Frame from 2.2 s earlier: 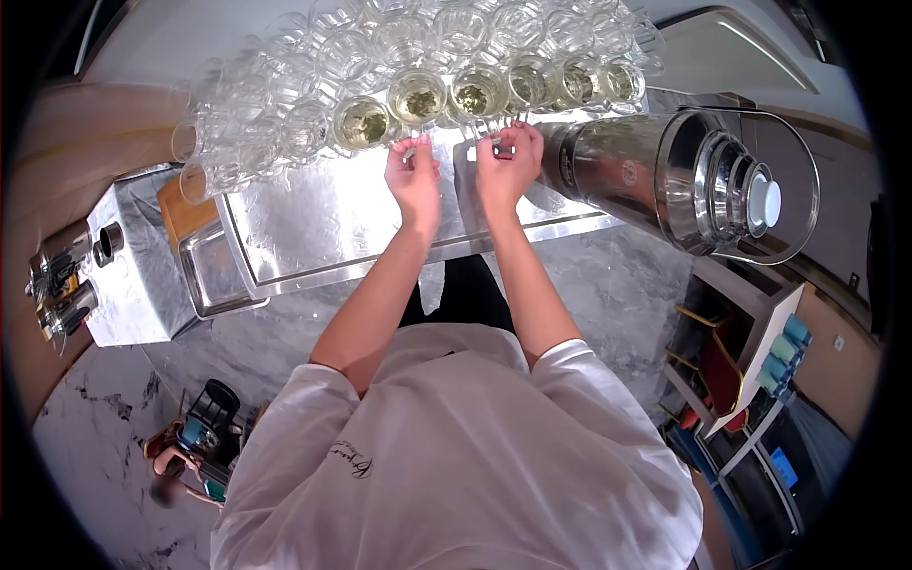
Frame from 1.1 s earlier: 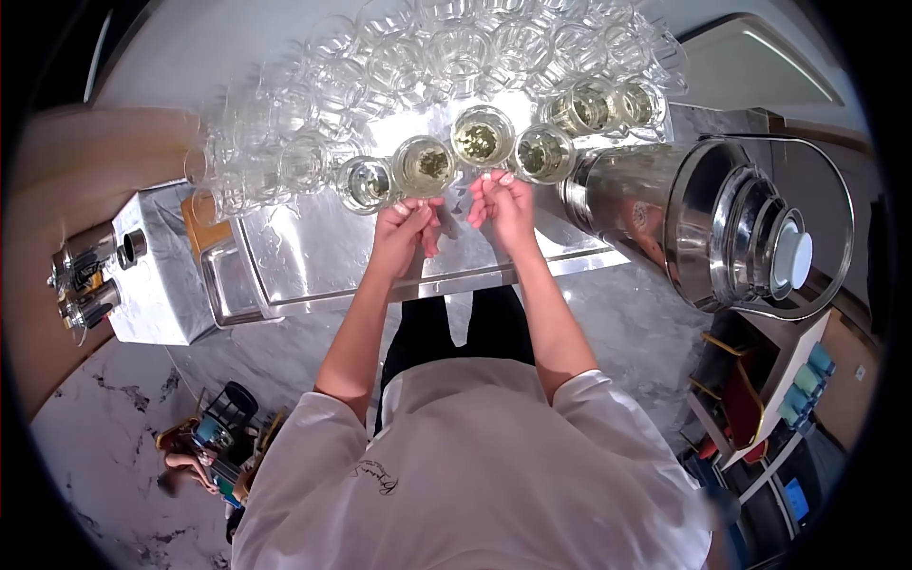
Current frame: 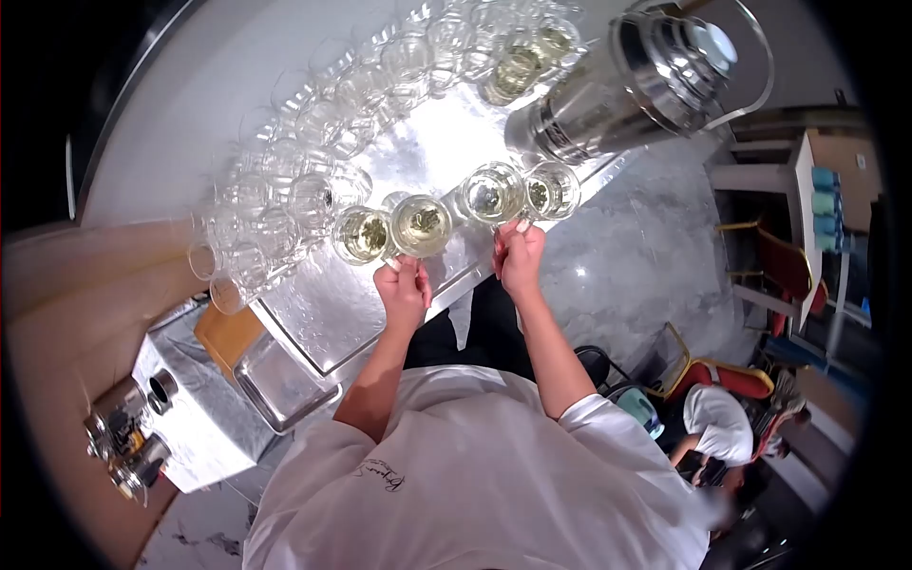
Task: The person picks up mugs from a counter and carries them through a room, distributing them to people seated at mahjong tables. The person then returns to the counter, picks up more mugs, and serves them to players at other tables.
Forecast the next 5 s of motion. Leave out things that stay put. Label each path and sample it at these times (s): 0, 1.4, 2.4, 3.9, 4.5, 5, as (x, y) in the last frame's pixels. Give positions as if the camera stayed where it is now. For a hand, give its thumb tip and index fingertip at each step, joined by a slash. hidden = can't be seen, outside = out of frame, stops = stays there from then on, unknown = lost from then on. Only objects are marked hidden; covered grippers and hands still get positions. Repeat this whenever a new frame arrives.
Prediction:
pair of glass tea mugs: (393, 229) (807, 288) (823, 338) (760, 475) (728, 512) (706, 532)
glass tea mug: (493, 194) (799, 342) (812, 371) (756, 496) (722, 529) (699, 545)
glass tea mug: (550, 191) (797, 365) (808, 388) (755, 504) (719, 536) (696, 552)
left hand: (408, 254)/(420, 275) (803, 291)/(796, 295) (822, 337)/(820, 334) (761, 471)/(763, 467) (729, 509)/(731, 506) (708, 530)/(709, 528)
right hand: (507, 226)/(506, 248) (793, 353)/(788, 359) (810, 374)/(809, 373) (756, 498)/(758, 494) (722, 529)/(723, 527) (699, 548)/(698, 545)

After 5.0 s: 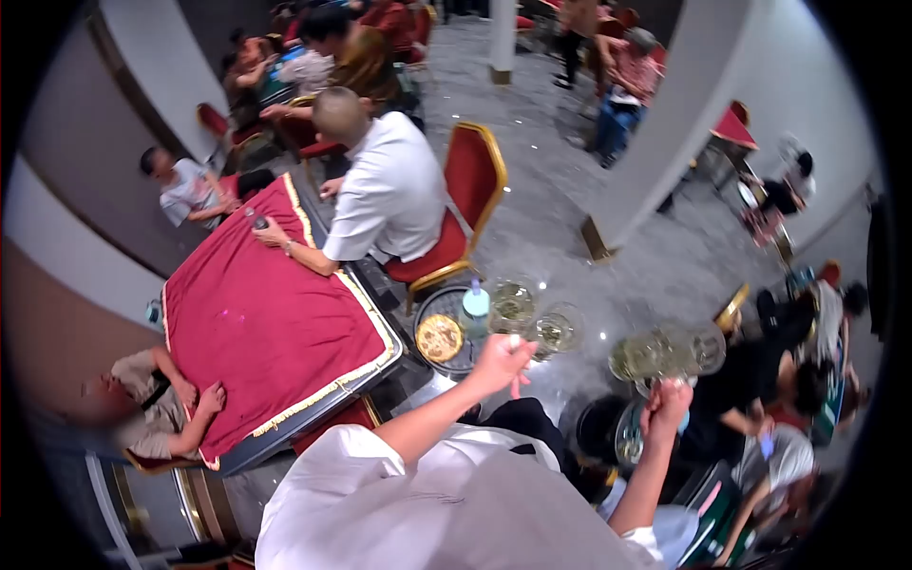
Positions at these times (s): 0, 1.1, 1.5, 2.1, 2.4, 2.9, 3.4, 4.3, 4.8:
pair of glass tea mugs: (534, 316) (542, 82) (522, 45) (487, 10) outside outside outside outside outside
glass tea mug: (644, 356) (600, 88) (569, 53) (518, 8) outside outside outside outside outside
glass tea mug: (694, 349) (617, 78) (583, 45) (527, 2) outside outside outside outside outside
left hand: (532, 344)/(524, 365) (549, 90)/(553, 97) (527, 50)/(531, 55) (490, 13)/(493, 16) (473, 0)/(475, 3) outside outside outside outside
right hand: (673, 377)/(662, 395) (613, 90)/(619, 98) (579, 53)/(584, 58) (525, 8)/(528, 10) outside outside outside outside outside

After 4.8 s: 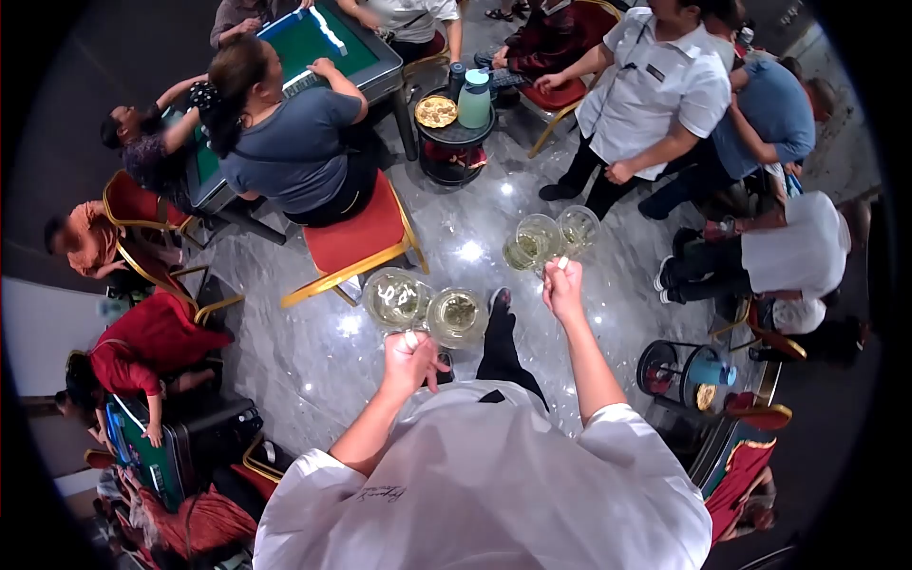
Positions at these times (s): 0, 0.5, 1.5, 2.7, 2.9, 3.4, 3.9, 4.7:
pair of glass tea mugs: (426, 309) (432, 177) (429, 150) (426, 151) (424, 149) (424, 143) (422, 144) (460, 101)
glass tea mug: (532, 242) (499, 138) (456, 129) stops
glass tea mug: (576, 228) (527, 112) (475, 116) (466, 116) (466, 116) (467, 117) (467, 118) (482, 111)
left hand: (429, 337)/(430, 361) (442, 192)/(456, 207) (437, 149)/(436, 156) (436, 151)/(436, 155) (433, 149)/(434, 154) (432, 142)/(438, 151) (429, 147)/(434, 150) (479, 99)/(481, 115)
right hand: (549, 263)/(551, 280) (514, 147)/(523, 158) (464, 136)/(464, 139) (456, 134)/(453, 138) (456, 133)/(453, 137) (469, 134)/(470, 137) (479, 130)/(481, 127) (512, 158)/(508, 157)

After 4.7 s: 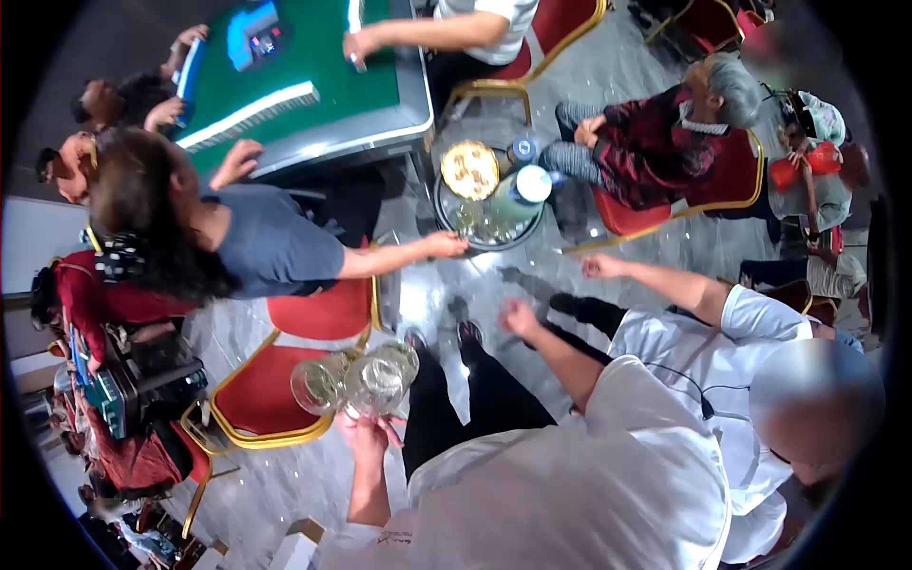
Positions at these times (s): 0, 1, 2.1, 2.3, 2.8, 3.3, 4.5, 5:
pair of glass tea mugs: (353, 380) (319, 426) (336, 422) (335, 449) (302, 513) (252, 542) (121, 448) (97, 383)
glass tea mug: (504, 225) (497, 224) (502, 230) (507, 248) (475, 363) (321, 517) (106, 410) (98, 381)
left hand: (363, 413)/(377, 404) (312, 467)/(335, 461) (336, 452)/(348, 447) (332, 480)/(346, 470) (308, 540)/(331, 544) (260, 556)/(278, 562) (128, 461)/(139, 469) (101, 396)/(108, 408)
right hand: (499, 316)/(501, 305) (508, 242)/(515, 235) (510, 247)/(508, 256) (518, 266)/(514, 276) (496, 370)/(492, 378) (367, 501)/(385, 507) (127, 413)/(139, 421) (118, 393)/(125, 399)

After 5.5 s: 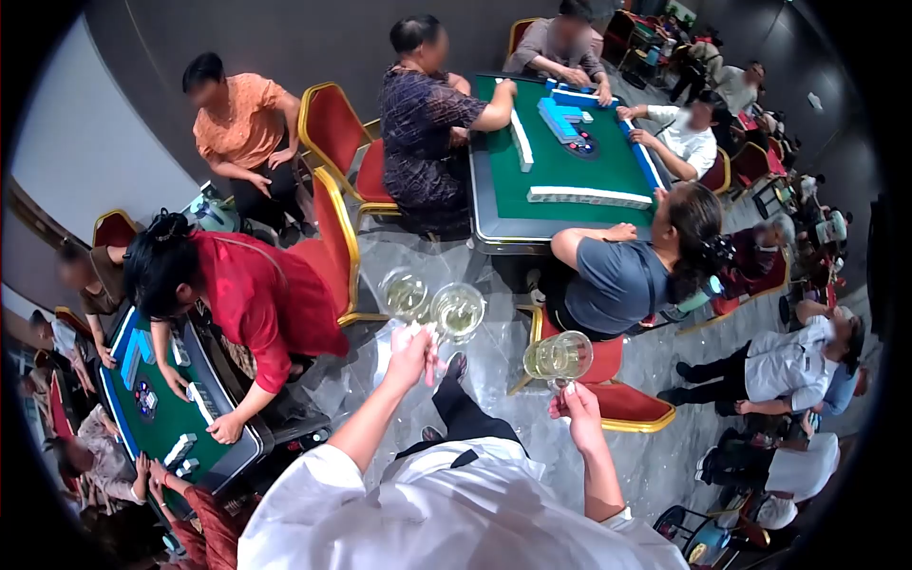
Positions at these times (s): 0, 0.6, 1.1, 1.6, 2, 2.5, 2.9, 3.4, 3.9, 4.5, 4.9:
pair of glass tea mugs: (432, 304) (421, 138) (404, 106) (410, 104) (464, 98) (483, 98) (486, 99) (492, 100) (482, 108) (471, 114) (469, 116)
glass tea mug: (559, 358) (524, 238) (498, 193) (486, 209) (506, 216) (526, 189) (523, 179) (523, 222) (520, 240) stops
left hand: (428, 327)/(432, 350) (419, 183)/(422, 202) (417, 148)/(419, 159) (424, 151)/(422, 163) (458, 148)/(457, 161) (469, 137)/(470, 152) (476, 134)/(477, 148) (482, 134)/(482, 148) (483, 139)/(484, 153) (475, 142)/(480, 154) (474, 143)/(480, 156)
right hand: (570, 386)/(559, 397) (533, 261)/(525, 272) (507, 206)/(498, 215) (497, 221)/(488, 230) (509, 232)/(501, 243) (530, 206)/(527, 218) (528, 197)/(527, 208) (526, 238)/(523, 248) (525, 256)/(521, 268) stops

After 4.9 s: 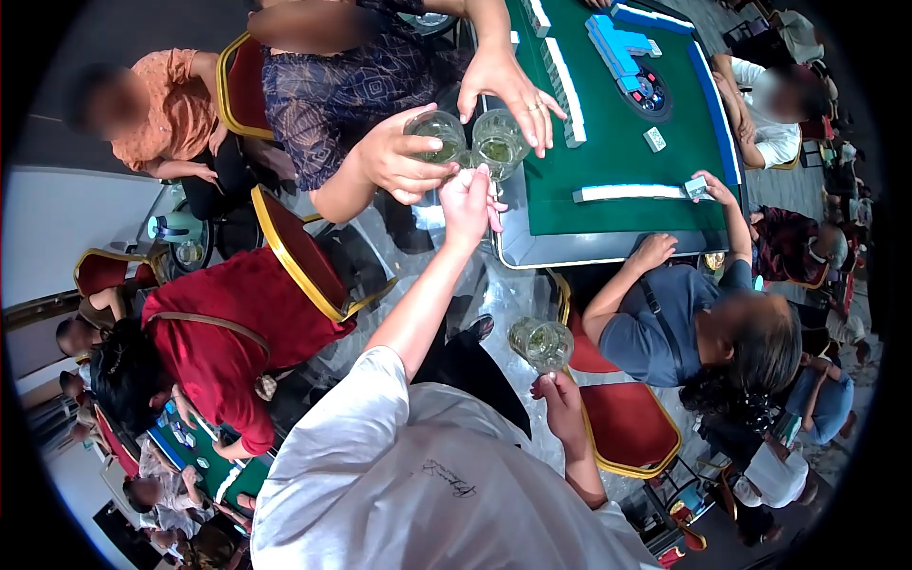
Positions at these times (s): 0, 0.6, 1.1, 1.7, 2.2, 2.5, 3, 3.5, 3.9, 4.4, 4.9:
pair of glass tea mugs: (467, 142) (469, 139) (482, 87) (555, 13) hidden hidden hidden hidden hidden hidden hidden
glass tea mug: (542, 343) (540, 341) (534, 338) (568, 341) (618, 470) (580, 542) outside outside outside outside outside
left hand: (482, 166)/(492, 193) (483, 161)/(495, 186) (502, 130)/(500, 118) (518, 264)/(516, 231) (595, 414)/(585, 410) (613, 486)/(612, 479) (605, 486)/(617, 485) outside outside outside outside
right hand: (544, 378)/(539, 388) (544, 376)/(539, 386) (540, 371)/(533, 381) (577, 376)/(567, 380) (590, 487)/(577, 481) (559, 546)/(552, 538) outside outside outside outside outside

